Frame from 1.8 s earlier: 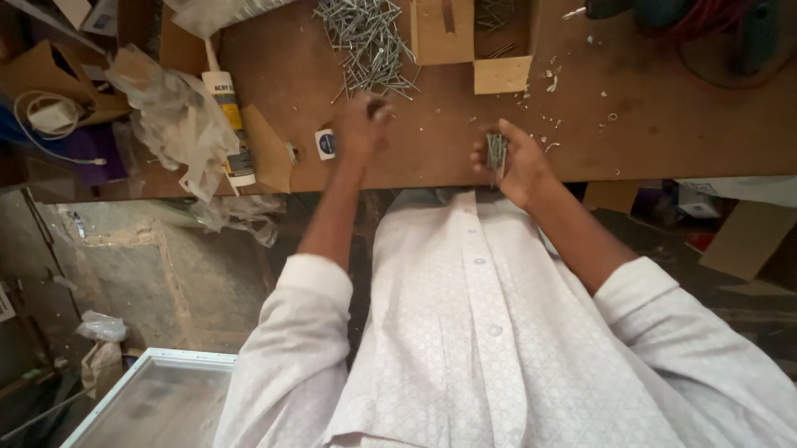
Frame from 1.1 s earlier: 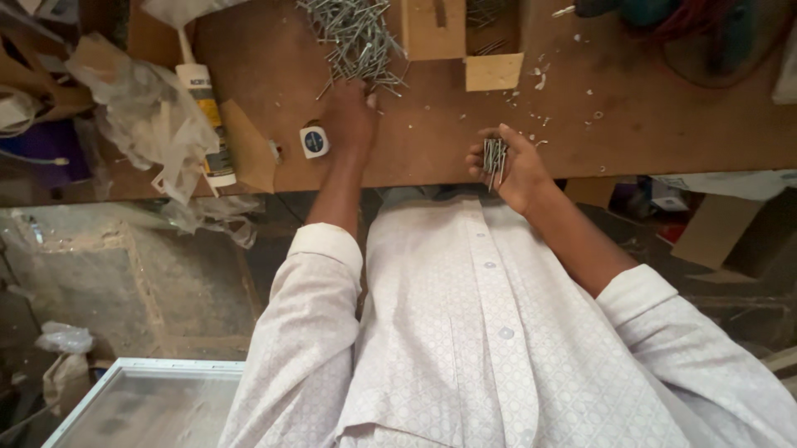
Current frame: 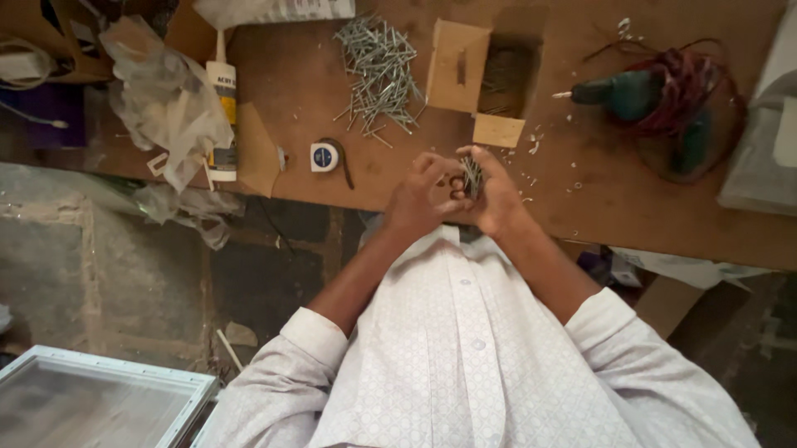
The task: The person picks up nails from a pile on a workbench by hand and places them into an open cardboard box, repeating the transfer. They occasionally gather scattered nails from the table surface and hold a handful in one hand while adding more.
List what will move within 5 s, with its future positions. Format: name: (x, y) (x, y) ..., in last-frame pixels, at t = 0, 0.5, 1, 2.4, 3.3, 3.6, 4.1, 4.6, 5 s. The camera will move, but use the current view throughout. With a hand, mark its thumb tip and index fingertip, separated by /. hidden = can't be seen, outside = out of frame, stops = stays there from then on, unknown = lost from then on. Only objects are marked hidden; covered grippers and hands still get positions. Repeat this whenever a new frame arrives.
bunch of steel nails: (471, 175) (509, 135) hidden hidden hidden hidden hidden hidden hidden
left hand: (464, 205)/(462, 167) (419, 201)/(407, 182) (388, 250)/(376, 241) (401, 197)/(391, 185) (393, 150)/(391, 149) (405, 139)/(403, 132) (449, 70)/(455, 29) (396, 99)/(404, 87) (418, 91)/(422, 81)
right hand: (477, 148)/(461, 153) (523, 106)/(503, 112) (565, 106)/(565, 97) (480, 129)/(483, 110) (508, 164)/(520, 152) (483, 190)/(491, 187) (480, 211)/(486, 208) (477, 214)/(483, 211) (458, 177)/(466, 173)

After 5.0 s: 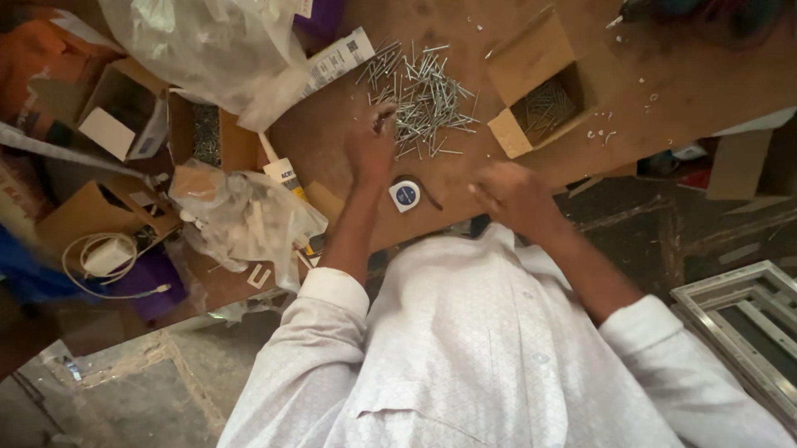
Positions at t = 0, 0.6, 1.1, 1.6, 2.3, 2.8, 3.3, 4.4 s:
bunch of steel nails: hidden hidden (440, 142) (499, 142) (483, 146) (483, 147) (509, 142) (477, 197)
left hand: (393, 119)/(392, 107) (380, 124)/(380, 137) (439, 156)/(437, 153) (495, 148)/(491, 140) (482, 163)/(476, 158) (470, 154)/(469, 150) (436, 201)/(435, 196) (342, 146)/(336, 137)
right hand: (472, 188)/(477, 180) outside (487, 138)/(478, 133) (515, 132)/(507, 124) (490, 141)/(485, 123) (504, 106)/(486, 128) (515, 105)/(492, 125) (489, 169)/(466, 180)

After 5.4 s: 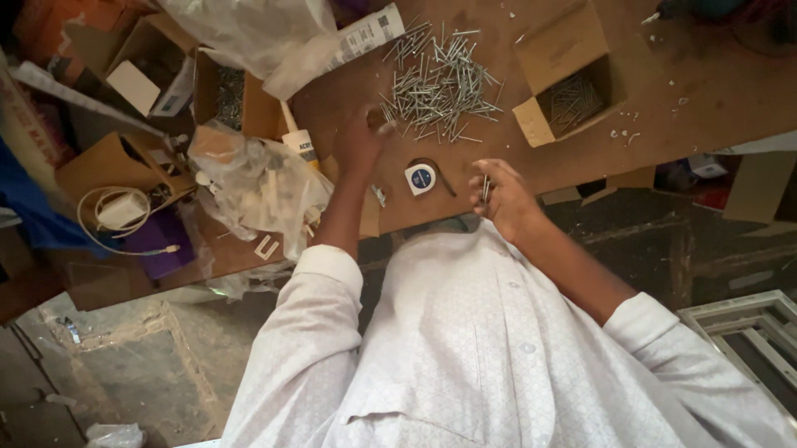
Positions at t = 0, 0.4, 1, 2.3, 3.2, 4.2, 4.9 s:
bunch of steel nails: (486, 188) (488, 184) (474, 168) (491, 161) (487, 200) (497, 197) (490, 198)
left hand: (392, 123)/(376, 106) (382, 124)/(374, 110) (439, 135)/(435, 108) (435, 132)/(430, 124) (385, 131)/(377, 120) (388, 127)/(376, 113) (394, 131)/(381, 118)
right hand: (486, 164)/(480, 167) (497, 161)/(486, 161) (492, 133)/(467, 145) (512, 130)/(483, 138) (490, 170)/(475, 180) (500, 173)/(492, 175) (486, 190)/(481, 177)

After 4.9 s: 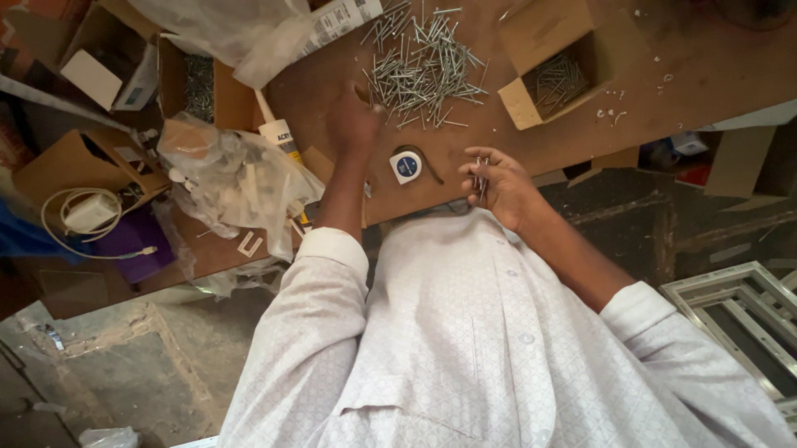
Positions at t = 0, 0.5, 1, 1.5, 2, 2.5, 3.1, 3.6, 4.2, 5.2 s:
bunch of steel nails: (481, 175) (481, 174) (491, 164) (512, 145) (522, 148) (517, 151) (523, 165) (506, 184) (486, 172) (491, 154)
left hand: (377, 108)/(363, 95) (379, 103)/(370, 97) (384, 110)/(380, 97) (507, 145)/(502, 123) (518, 169)/(511, 156) (495, 181)/(498, 163) (391, 119)/(375, 96) (407, 98)/(407, 90) (377, 89)/(380, 83) (429, 132)/(419, 119)
right hand: (476, 167)/(470, 153) (491, 148)/(471, 153) (505, 130)/(478, 140) (521, 109)/(491, 126) (525, 112)/(502, 132) (516, 118)/(496, 138) (521, 137)/(510, 152) (509, 156)/(496, 166) (489, 144)/(476, 154) (499, 125)/(480, 131)

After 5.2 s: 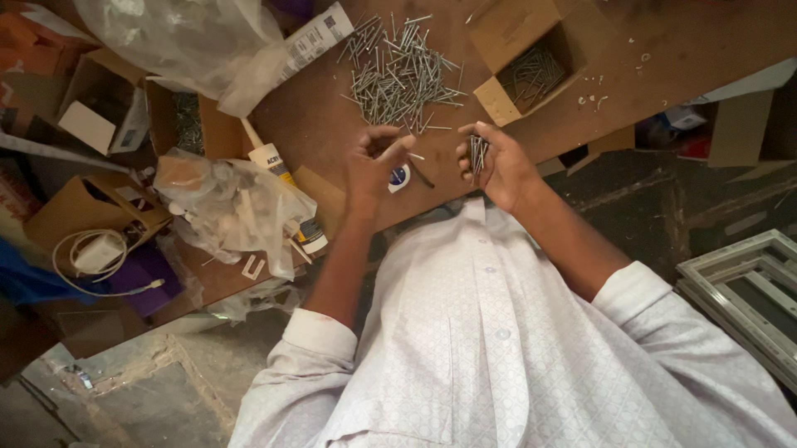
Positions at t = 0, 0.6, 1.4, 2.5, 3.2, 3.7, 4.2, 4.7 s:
bunch of steel nails: (478, 154) (465, 166) (483, 177) (468, 172) (456, 175) (476, 188) (480, 184) (467, 174)
left hand: (414, 141)/(403, 129) (387, 103)/(382, 92) (368, 89)/(359, 81) (458, 166)/(472, 154) (424, 145)/(422, 133) (377, 98)/(357, 90) (371, 92)/(367, 88) (403, 134)/(410, 110)
right hand: (482, 126)/(464, 134) (466, 138)/(450, 150) (476, 156)/(472, 167) (474, 132)/(450, 147) (463, 138)/(441, 156) (476, 160)/(465, 169) (482, 156)/(470, 165) (476, 141)/(456, 155)

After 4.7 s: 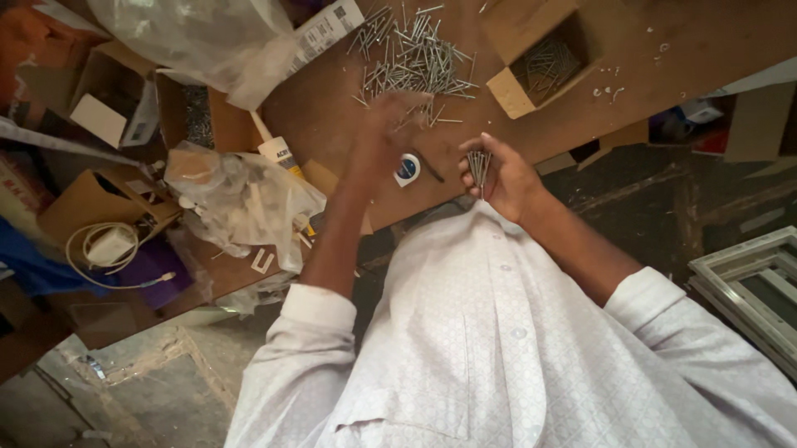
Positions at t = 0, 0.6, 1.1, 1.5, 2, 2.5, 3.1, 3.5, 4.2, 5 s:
bunch of steel nails: (478, 169) (489, 175) (486, 170) (505, 144) (552, 131) (564, 143) (555, 127) (523, 111) (520, 145) (524, 151)
left hand: (414, 129)/(422, 104) (387, 97)/(380, 96) (386, 96)/(378, 97) (370, 96)/(368, 98) (352, 98)/(345, 96) (365, 107)/(352, 102) (401, 111)/(386, 101) (539, 150)/(512, 129) (550, 173)/(526, 130) (544, 176)/(531, 134)
right hand: (488, 136)/(467, 150) (498, 145)/(480, 158) (497, 133)/(475, 147) (517, 103)/(490, 122) (559, 88)/(533, 114) (563, 103)/(543, 129) (566, 79)/(537, 106) (530, 69)/(505, 93) (497, 112)/(486, 139) (502, 112)/(485, 142)

